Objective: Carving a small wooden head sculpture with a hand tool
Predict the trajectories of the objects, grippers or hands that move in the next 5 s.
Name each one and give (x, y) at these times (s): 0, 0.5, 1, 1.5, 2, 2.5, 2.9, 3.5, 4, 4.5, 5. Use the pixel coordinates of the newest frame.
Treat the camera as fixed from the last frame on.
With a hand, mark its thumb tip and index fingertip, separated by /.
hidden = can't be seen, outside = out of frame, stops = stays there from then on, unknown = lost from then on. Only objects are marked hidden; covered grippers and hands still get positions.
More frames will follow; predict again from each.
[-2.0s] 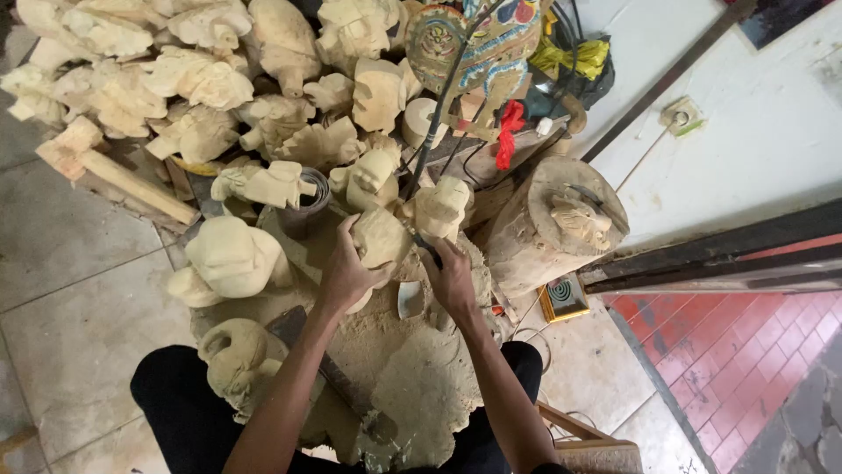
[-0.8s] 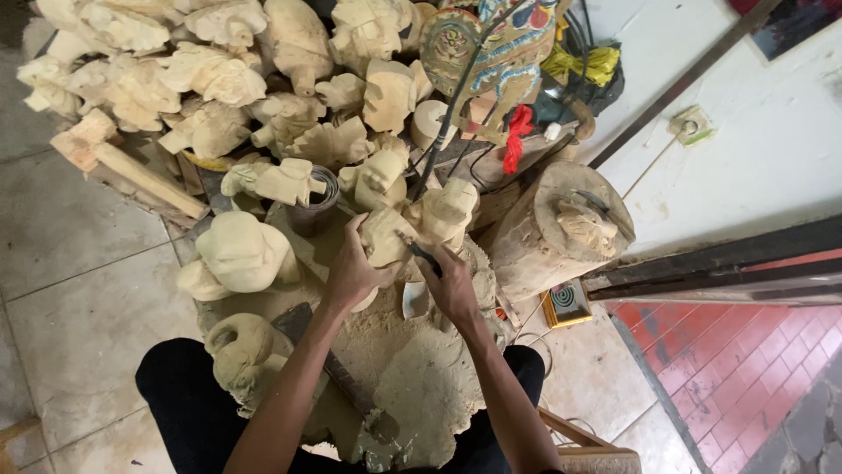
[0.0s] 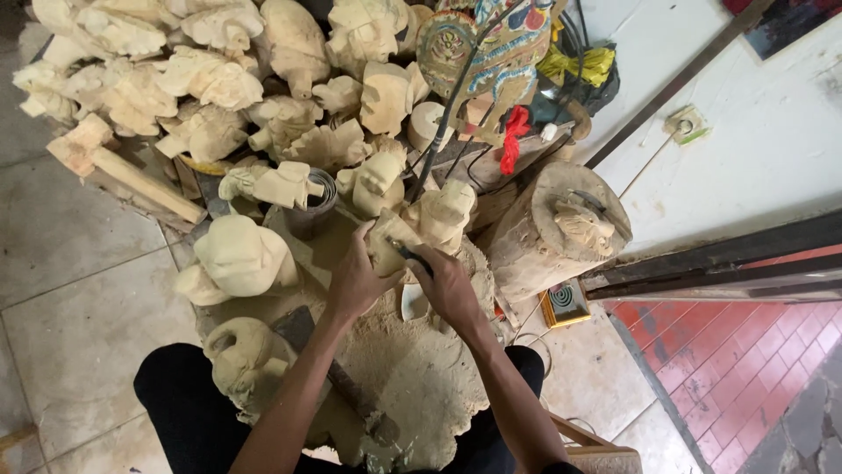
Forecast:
dark-handled carving knife: (408, 254) (409, 250) (414, 253) (414, 250) (406, 256) (406, 256) (408, 255) (410, 252) (421, 249) (432, 243) (427, 245)
right hand: (406, 265)/(405, 259) (404, 266)/(409, 249) (410, 267)/(416, 266) (413, 262)/(415, 263) (399, 265)/(404, 262) (402, 267)/(405, 263) (404, 264)/(405, 260) (408, 265)/(411, 262) (414, 261)/(420, 259) (428, 254)/(433, 250) (424, 256)/(427, 253)

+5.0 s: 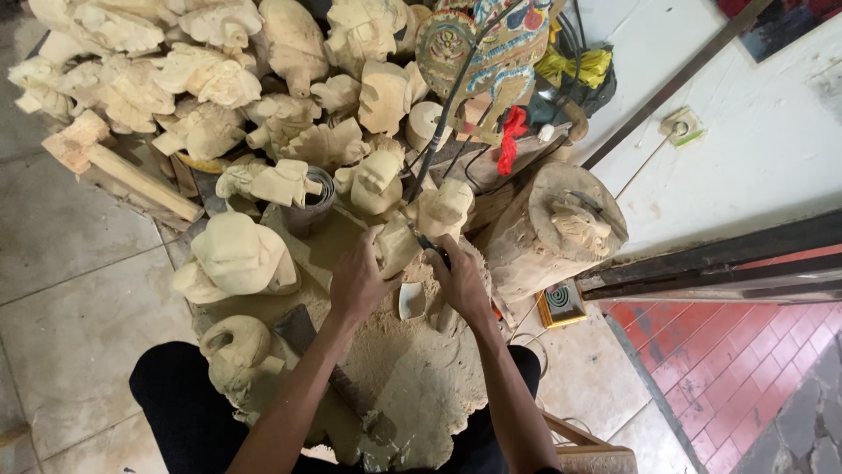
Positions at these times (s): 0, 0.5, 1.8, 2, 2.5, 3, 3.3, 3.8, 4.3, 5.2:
small pale wooden head sculpture: (396, 246) (396, 247) (400, 255) (402, 254) (384, 248) stops
dark-handled carving knife: (426, 244) (420, 247) (427, 260) (426, 262) (420, 252) (416, 253) (409, 257) (406, 266) stops
left hand: (405, 277)/(383, 224) (404, 276)/(383, 223) (408, 280)/(396, 246) (411, 283)/(396, 249) (397, 263)/(373, 229) (398, 264)/(369, 219) (393, 262)/(370, 223) (392, 270)/(374, 221) stops
right hand: (423, 254)/(426, 251) (420, 260)/(423, 257) (423, 272)/(426, 267) (422, 272)/(425, 266) (419, 268)/(419, 255) (410, 265)/(414, 261) (404, 269)/(407, 266) (402, 274)/(404, 272) (406, 270)/(407, 265) (402, 276)/(402, 272)

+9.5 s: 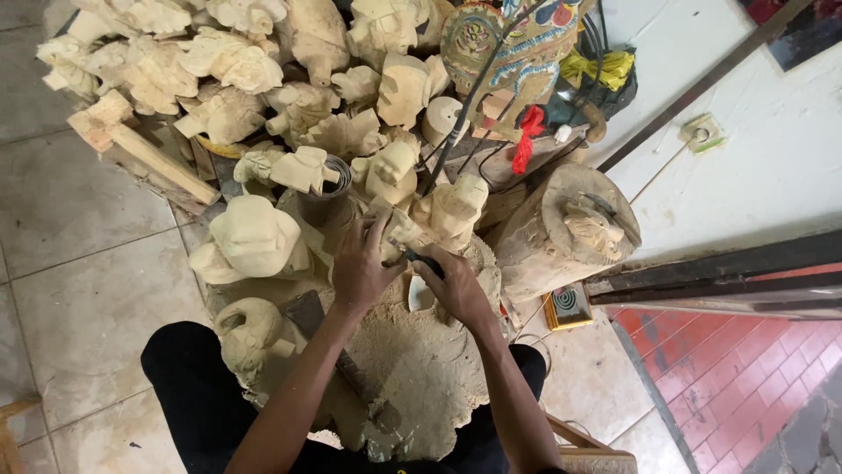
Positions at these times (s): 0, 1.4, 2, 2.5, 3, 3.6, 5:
dark-handled carving knife: (413, 254) (419, 249) (416, 252) (422, 246) (434, 248) (444, 252) (420, 243)
left hand: (405, 257)/(388, 210) (407, 253)/(393, 214) (407, 256)/(393, 215) (406, 256)/(387, 212) (410, 263)/(407, 205) (402, 272)/(402, 213) (397, 269)/(397, 220)
right hand: (407, 264)/(411, 260) (412, 261)/(417, 255) (412, 266)/(415, 257) (416, 259)/(420, 248) (432, 265)/(435, 249) (441, 264)/(442, 248) (420, 251)/(417, 240)

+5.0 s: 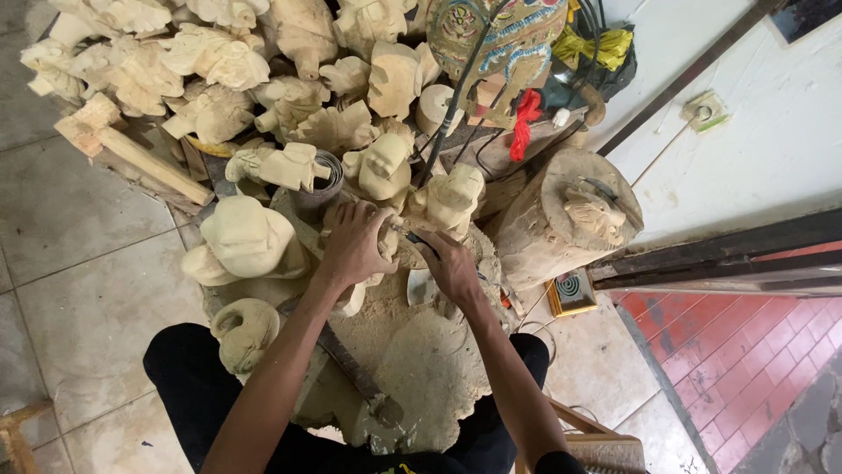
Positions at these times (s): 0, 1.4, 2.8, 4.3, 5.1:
dark-handled carving knife: (414, 238) (415, 244) (408, 255) (414, 246) (415, 235)
right hand: (415, 246)/(412, 235) (416, 254)/(411, 243) (408, 262)/(408, 255) (414, 255)/(416, 254) (411, 245)/(419, 246)

